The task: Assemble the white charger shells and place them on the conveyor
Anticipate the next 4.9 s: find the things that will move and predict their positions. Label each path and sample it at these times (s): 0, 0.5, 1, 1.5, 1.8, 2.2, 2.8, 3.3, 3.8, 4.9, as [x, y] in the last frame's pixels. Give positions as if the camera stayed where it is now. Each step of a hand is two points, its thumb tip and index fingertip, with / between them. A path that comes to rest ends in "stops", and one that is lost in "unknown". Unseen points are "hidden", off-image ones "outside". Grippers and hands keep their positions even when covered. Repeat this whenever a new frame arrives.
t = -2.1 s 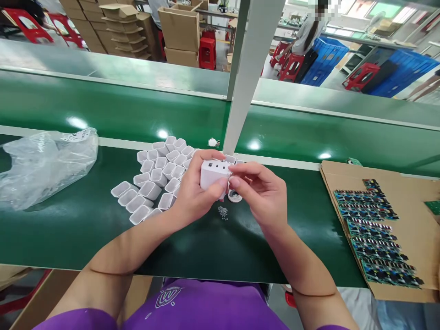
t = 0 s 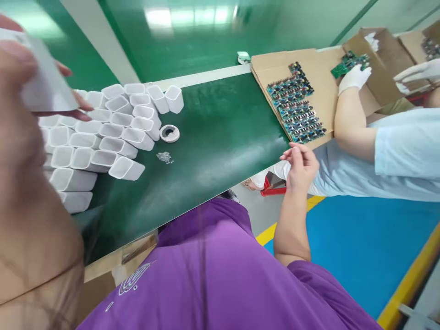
white charger shell: hidden hidden hidden [89, 153] [94, 151] [134, 157] [139, 150] [132, 151] [125, 158] [109, 159]
right hand: [297, 145]/[292, 143] [281, 151]/[277, 148] [227, 150]/[220, 146] [174, 162]/[178, 167] [161, 150]/[160, 155] [143, 143]/[129, 141] [154, 143]/[141, 139] [153, 151]/[130, 138] [140, 149]/[123, 140] [122, 155]/[117, 149]

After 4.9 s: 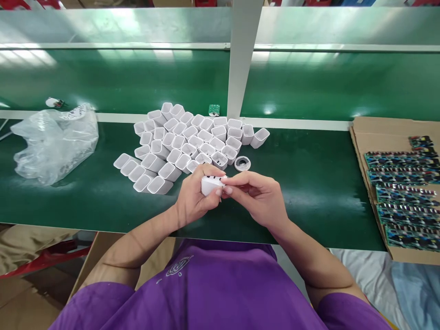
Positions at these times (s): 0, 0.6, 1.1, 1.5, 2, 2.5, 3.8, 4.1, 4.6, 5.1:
white charger shell: [212, 186] [210, 171] [216, 179] [220, 186] [221, 195] [223, 196] [224, 186] [220, 184] [270, 96] [224, 98]
white plastic ring: [243, 164] [242, 164] [252, 174] [245, 182] [243, 190] [243, 193] [252, 166] stops
left hand: [223, 187]/[221, 175] [214, 168]/[214, 156] [224, 180]/[222, 164] [228, 188]/[225, 172] [229, 200]/[227, 188] [227, 199]/[225, 187] [230, 193]/[226, 174] [231, 191]/[217, 171] [216, 167]/[211, 158] [217, 168]/[212, 163]
right hand: [224, 190]/[222, 184] [242, 163]/[244, 153] [244, 167]/[243, 160] [238, 175]/[237, 171] [234, 184]/[236, 183] [233, 187]/[233, 186] [236, 186]/[232, 177] [221, 197]/[221, 177] [267, 112]/[272, 92] [250, 103]/[248, 92]

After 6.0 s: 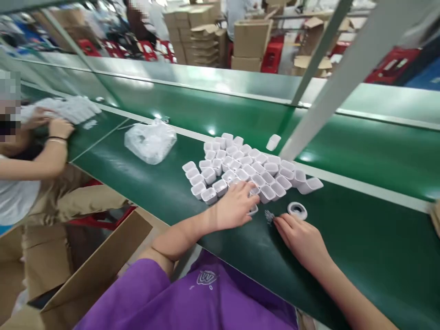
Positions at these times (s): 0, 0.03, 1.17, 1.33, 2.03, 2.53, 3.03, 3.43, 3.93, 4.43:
white charger shell: [253, 210] [253, 210] [253, 210] [253, 210] hidden hidden [270, 207] [279, 209] [281, 211] [280, 215]
left hand: [248, 216]/[255, 202] [251, 218]/[257, 202] [198, 163]/[199, 159] [261, 214]/[260, 213] unknown

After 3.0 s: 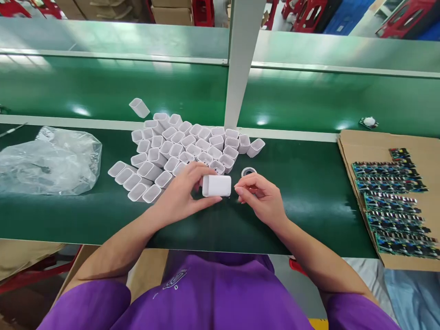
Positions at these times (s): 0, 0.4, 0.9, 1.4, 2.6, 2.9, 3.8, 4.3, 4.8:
white charger shell: [217, 186] [223, 185] [225, 187] [225, 191] [222, 190] [217, 192] [217, 194] [218, 191] [220, 185]
left hand: [217, 196]/[216, 177] [230, 197]/[216, 177] [228, 194]/[222, 179] [234, 205]/[214, 189] [224, 190]/[224, 177] [225, 189]/[225, 179] [224, 189]/[224, 184] [224, 195]/[222, 180] [223, 192]/[218, 176]
right hand: [237, 188]/[235, 190] [238, 191]/[234, 193] [240, 188]/[236, 190] [239, 190]/[236, 191] [232, 189]/[227, 180] [227, 195]/[224, 186] [227, 194]/[222, 190] [228, 197]/[224, 191] [222, 195]/[229, 174]

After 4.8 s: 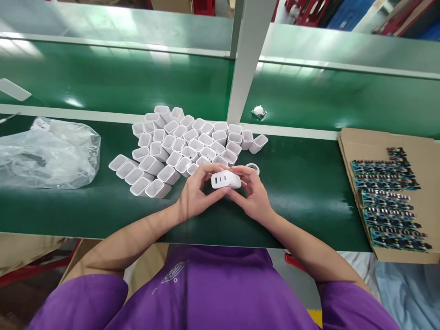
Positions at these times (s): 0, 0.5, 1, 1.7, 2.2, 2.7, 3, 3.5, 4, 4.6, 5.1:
white charger shell: [225, 181] [271, 105] [132, 106] stops
white charger shell: [220, 161] [220, 161] [220, 161] [226, 185] [215, 172] [218, 174] [221, 178] [227, 203] [226, 202] [223, 196] [229, 201]
left hand: [227, 188]/[222, 171] [216, 174]/[220, 168] [218, 173]/[215, 169] [228, 188]/[229, 176] [220, 177]/[216, 164] [221, 174]/[220, 157] [219, 177]/[227, 162] [230, 196]/[245, 180] [237, 207]/[243, 181] [224, 176]/[235, 191] [234, 204]/[235, 191]
right hand: [227, 191]/[233, 170] [271, 107]/[274, 97] [252, 137]/[247, 135] [244, 185]/[239, 176] [235, 191]/[234, 192] [233, 191]/[235, 197] [233, 189]/[233, 193] [246, 179]/[243, 181] [245, 180]/[242, 180] [239, 194]/[238, 196] [240, 195]/[237, 197]

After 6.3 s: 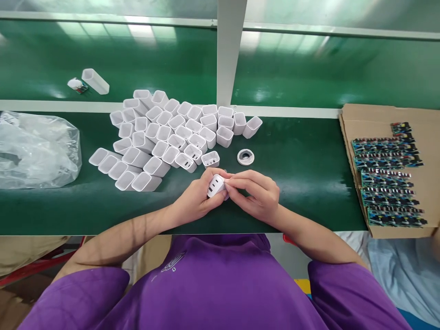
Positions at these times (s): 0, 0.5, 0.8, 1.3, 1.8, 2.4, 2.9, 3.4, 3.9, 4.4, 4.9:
white charger shell: [217, 187] [212, 185] [206, 187] [202, 187] [204, 184] [210, 191] [209, 194] [210, 193] [208, 194] [209, 193] [205, 186]
white plastic ring: [245, 157] [245, 157] [245, 157] [245, 157] [244, 162] [229, 186] [228, 191] [227, 197] [229, 188] stops
left hand: [227, 190]/[226, 177] [222, 185]/[222, 176] [211, 183]/[220, 175] [208, 181]/[222, 172] [204, 177]/[213, 164] [218, 184]/[220, 171] [209, 185]/[219, 173] [206, 193]/[220, 183] [207, 179]/[212, 167] [210, 179]/[215, 167] [216, 185]/[217, 167]
right hand: [229, 185]/[224, 186] [227, 189]/[215, 186] [227, 191]/[210, 186] [224, 193]/[207, 183] [238, 163]/[243, 156] [223, 187]/[220, 174] [221, 194]/[221, 180] [220, 199]/[219, 186] [221, 192]/[222, 177] [219, 188]/[219, 174] [222, 186]/[220, 172]

